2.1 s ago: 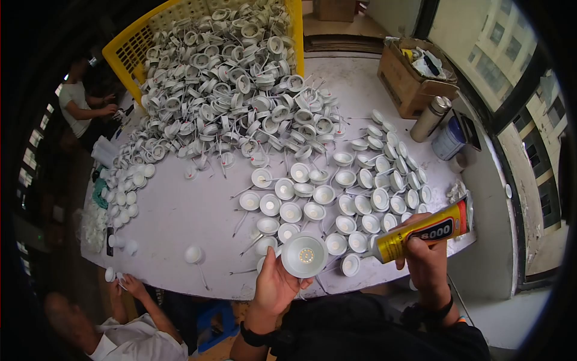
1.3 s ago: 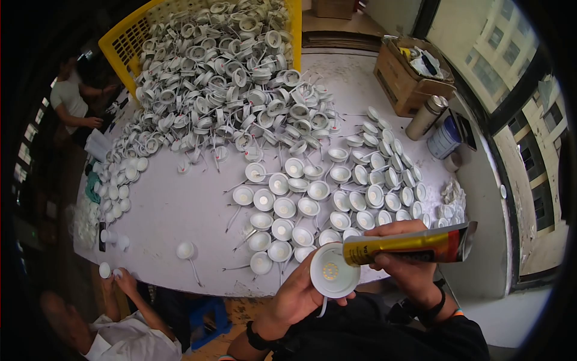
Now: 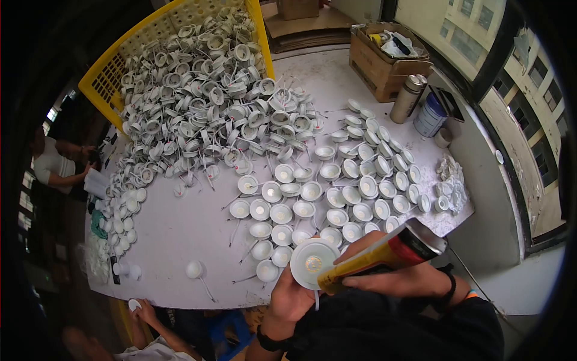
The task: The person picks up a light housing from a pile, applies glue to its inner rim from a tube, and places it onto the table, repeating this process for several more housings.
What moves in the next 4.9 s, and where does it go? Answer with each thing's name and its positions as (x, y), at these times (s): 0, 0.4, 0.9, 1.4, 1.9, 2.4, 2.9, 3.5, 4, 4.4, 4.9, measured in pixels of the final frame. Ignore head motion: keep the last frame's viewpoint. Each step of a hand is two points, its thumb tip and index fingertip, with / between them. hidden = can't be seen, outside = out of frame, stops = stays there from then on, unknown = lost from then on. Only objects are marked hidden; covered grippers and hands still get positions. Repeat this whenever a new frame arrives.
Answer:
yellow glue tube: (382, 255) (362, 226) (458, 213) (481, 217) (483, 193) (481, 186) (474, 189) (407, 205) (388, 219) (386, 233) (390, 230)
white light housing: (315, 264) (308, 266) (208, 263) stops
white light housing: (352, 195) (352, 195) (352, 195) (352, 195) (352, 195) (352, 194) (340, 223) (325, 250) (337, 259) (340, 261) (324, 259)
left hand: (285, 260)/(313, 241) (275, 263)/(312, 249) (197, 262)/(207, 260) (214, 258)/(201, 255) (368, 184)/(358, 179) (364, 183)/(356, 180) (360, 214)/(360, 211) (293, 241)/(327, 237) (297, 253)/(325, 238) (299, 255)/(328, 240) (291, 253)/(319, 240)
right hand: (349, 283)/(345, 259) (334, 242)/(336, 223) (453, 213)/(450, 210) (477, 215)/(473, 213) (479, 191)/(475, 191) (477, 184)/(472, 184) (470, 190)/(463, 186) (389, 220)/(387, 203) (357, 238)/(360, 213) (352, 252)/(354, 223) (361, 244)/(358, 224)

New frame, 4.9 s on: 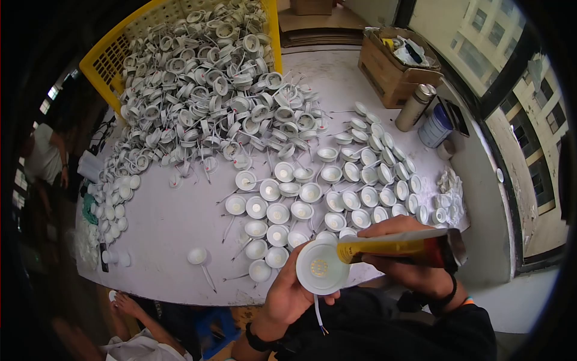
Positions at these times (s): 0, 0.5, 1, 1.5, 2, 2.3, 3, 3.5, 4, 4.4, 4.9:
yellow glue tube: (401, 248) (375, 252) (424, 217) (460, 252) (484, 217) (490, 203) (476, 175) (445, 189) (436, 210) (432, 212) (431, 219)
white light housing: (322, 266) (315, 261) (199, 262) (174, 267) stops
white light housing: (385, 174) (385, 174) (385, 174) (385, 174) (385, 174) (385, 173) (382, 176) (337, 246) (361, 244) (367, 247) (370, 247)
left hand: (292, 262)/(321, 249) (285, 255)/(323, 244) (183, 269)/(199, 260) (163, 269)/(172, 268) (358, 189)/(357, 190) (387, 171)/(373, 171) (381, 176)/(368, 169) (305, 236)/(336, 229) (334, 236)/(351, 223) (340, 237)/(363, 227) (342, 239)/(366, 228)
right hand: (369, 260)/(369, 240) (342, 274)/(340, 249) (413, 219)/(411, 207) (451, 251)/(448, 246) (481, 215)/(476, 213) (487, 201)/(483, 199) (472, 175)/(464, 173) (436, 196)/(431, 183) (408, 225)/(410, 202) (403, 228)/(398, 208) (398, 235)/(397, 214)

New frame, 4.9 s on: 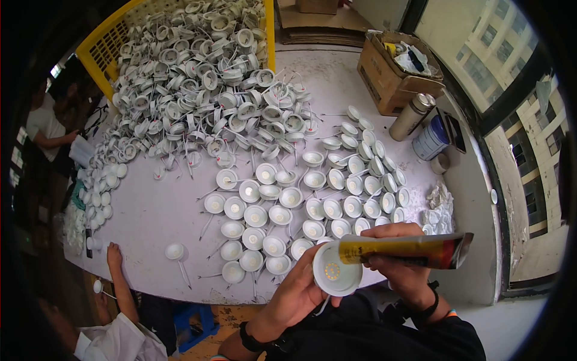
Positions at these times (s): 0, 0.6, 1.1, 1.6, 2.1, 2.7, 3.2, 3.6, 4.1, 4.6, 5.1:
yellow glue tube: (406, 250) (412, 257) (376, 240) (396, 236) (449, 246) (478, 229) (478, 220) (481, 221) (448, 230) (410, 251) (405, 256)
white light housing: (337, 268) (328, 265) (314, 273) (158, 267) (160, 247) stops
white light housing: (378, 167) (378, 167) (378, 167) (378, 167) (378, 167) (378, 167) (377, 167) (393, 159) (353, 251) (334, 271) (338, 272)
left hand: (303, 260)/(335, 248) (300, 262)/(321, 245) (282, 266)/(315, 253) (146, 268)/(158, 263) (147, 252)/(147, 254) (375, 164)/(369, 163) (372, 162)/(360, 164) (387, 164)/(385, 171) (321, 240)/(346, 234) (300, 262)/(322, 245) (309, 266)/(325, 246)
right hand: (367, 262)/(368, 240) (380, 272)/(383, 250) (347, 256)/(347, 234) (387, 238)/(388, 229) (438, 246)/(434, 242) (474, 227)/(471, 224) (475, 218)/(471, 217) (478, 219)/(473, 216) (433, 239)/(433, 221) (375, 263)/(383, 238) (367, 265)/(374, 240)

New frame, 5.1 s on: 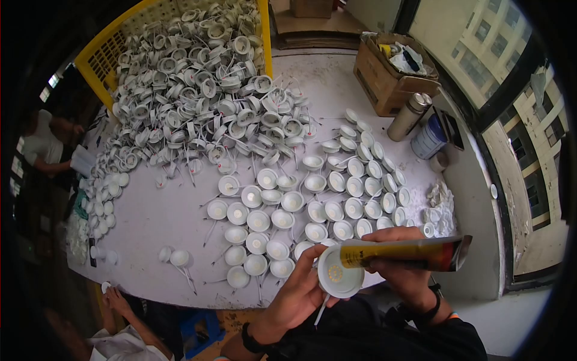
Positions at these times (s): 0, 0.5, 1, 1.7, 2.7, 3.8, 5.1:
yellow glue tube: (405, 254) (409, 265) (392, 265) (421, 244) (479, 234) (487, 234) (399, 267)
white light housing: (340, 272) (331, 274) (327, 279) (182, 265) (156, 249) stops
white light housing: (354, 187) (354, 187) (354, 187) (354, 187) (354, 187) (387, 179) (323, 286)
left hand: (312, 267)/(327, 248) (305, 272)/(316, 251) (296, 277)/(313, 254) (177, 267)/(183, 264) (356, 193)/(355, 193) (395, 177)/(391, 177) (293, 277)/(322, 264)
right hand: (368, 265)/(374, 240) (379, 274)/(384, 251) (356, 290)/(359, 266) (412, 247)/(410, 233) (476, 233)/(471, 229) (485, 230)/(482, 228) (364, 281)/(372, 254)

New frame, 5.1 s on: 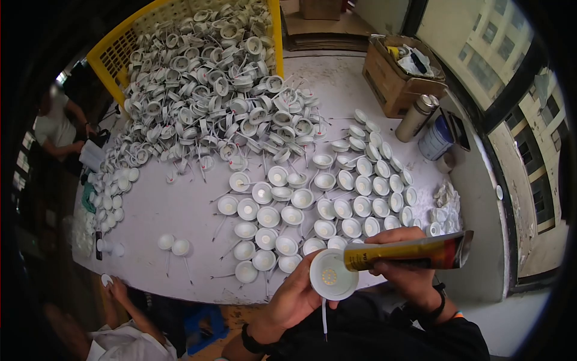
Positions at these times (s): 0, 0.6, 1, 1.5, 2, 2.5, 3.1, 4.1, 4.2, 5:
yellow glue tube: (408, 254) (399, 266) (407, 263) (384, 258) (415, 240) (451, 254) (477, 234) (471, 214) (463, 215) (400, 249)
white light housing: (334, 273) (341, 276) (328, 273) (319, 270) (201, 260) (186, 260) (172, 260) stops
white light housing: hidden hidden hidden hidden hidden hidden hidden (350, 193) (340, 215) (329, 271)
left hand: (304, 265)/(332, 254) (310, 267)/(335, 253) (304, 266)/(324, 249) (291, 263)/(319, 247) (188, 262)/(201, 255) (162, 256)/(160, 262) (370, 155)/(365, 153) (351, 186)/(357, 187) (328, 204)/(346, 203) (295, 262)/(317, 248)
right hand: (374, 267)/(382, 241) (365, 277)/(370, 251) (380, 274)/(382, 246) (349, 276)/(350, 252) (404, 243)/(405, 231) (443, 254)/(439, 250) (474, 232)/(469, 230) (468, 208)/(463, 204) (459, 212)/(455, 207) (363, 264)/(373, 235)

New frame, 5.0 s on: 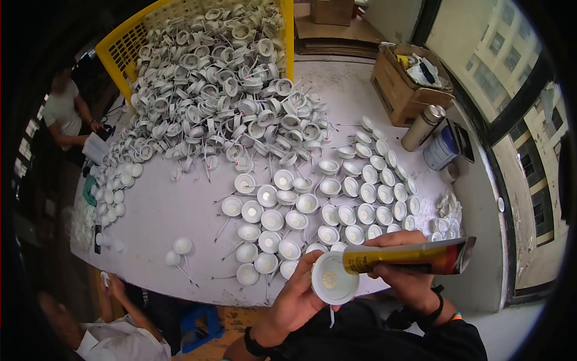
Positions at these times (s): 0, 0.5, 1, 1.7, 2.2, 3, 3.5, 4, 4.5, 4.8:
yellow glue tube: (408, 258) (397, 275) (410, 273) (348, 254) (376, 272) (354, 235) (349, 233) (331, 234) (288, 261) (290, 259)
white light housing: (334, 277) (338, 276) (326, 278) (288, 282) (165, 265) (164, 246) stops
white light housing: (232, 207) (232, 207) (232, 207) (232, 207) (232, 207) (232, 207) (214, 208) (195, 253) (237, 270) (239, 270)
left hand: (303, 267)/(325, 254) (306, 269)/(329, 252) (297, 273)/(315, 255) (255, 277)/(283, 262) (155, 265)/(166, 263) (229, 206)/(223, 209) (213, 208)/(214, 210) (179, 246)/(196, 248) (213, 259)/(244, 252) (215, 261)/(246, 251)
right hand: (372, 271)/(383, 243) (365, 283)/(373, 259) (380, 287)/(381, 264) (319, 269)/(324, 246) (365, 272)/(368, 261) (343, 235)/(346, 229) (337, 235)/(341, 228) (317, 240)/(322, 220) (254, 270)/(266, 241) (256, 265)/(268, 238)

